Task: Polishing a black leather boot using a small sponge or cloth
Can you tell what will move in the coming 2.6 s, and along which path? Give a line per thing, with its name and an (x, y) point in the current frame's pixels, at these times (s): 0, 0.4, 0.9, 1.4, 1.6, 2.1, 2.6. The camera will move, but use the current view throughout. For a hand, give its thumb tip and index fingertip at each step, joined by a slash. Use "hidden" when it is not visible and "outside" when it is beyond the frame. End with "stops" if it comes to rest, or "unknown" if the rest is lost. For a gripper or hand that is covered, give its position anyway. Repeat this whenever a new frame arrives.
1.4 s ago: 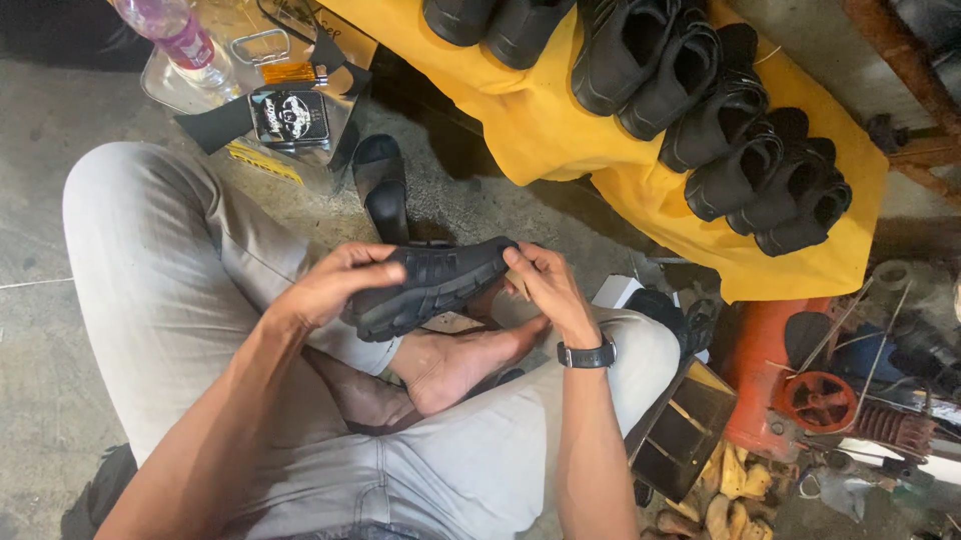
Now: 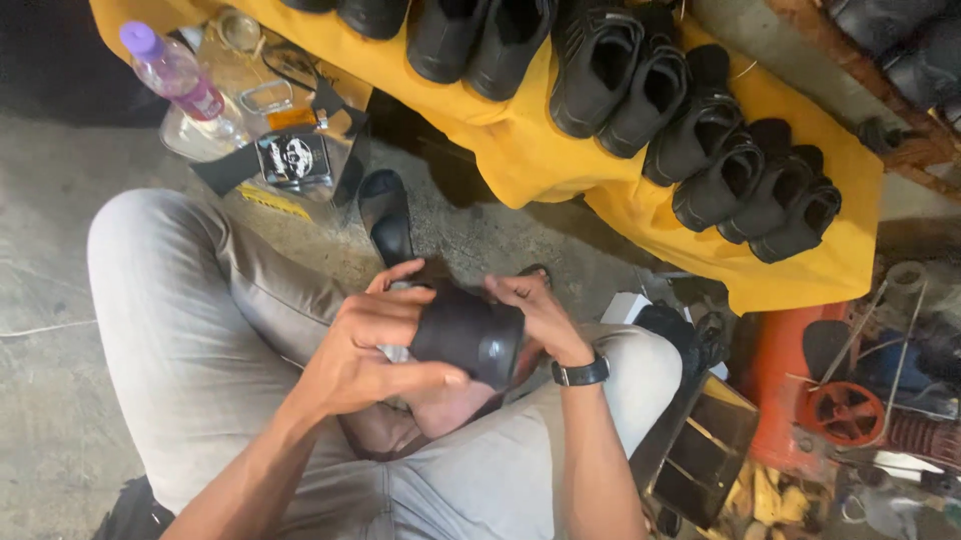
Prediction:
black leather shoe: (466, 336) (456, 332) (448, 304) (437, 296) (438, 295) (438, 291) (438, 282)
left hand: (463, 375)/(442, 367) (445, 337)/(455, 332) (422, 297)/(436, 251) (379, 264)/(382, 257) (377, 251)/(384, 254) (372, 241)/(390, 247) (390, 270)/(373, 250)
right hand: (493, 281)/(484, 300) (467, 293)/(475, 323) (480, 307)/(480, 325) (477, 303)/(468, 326) stops

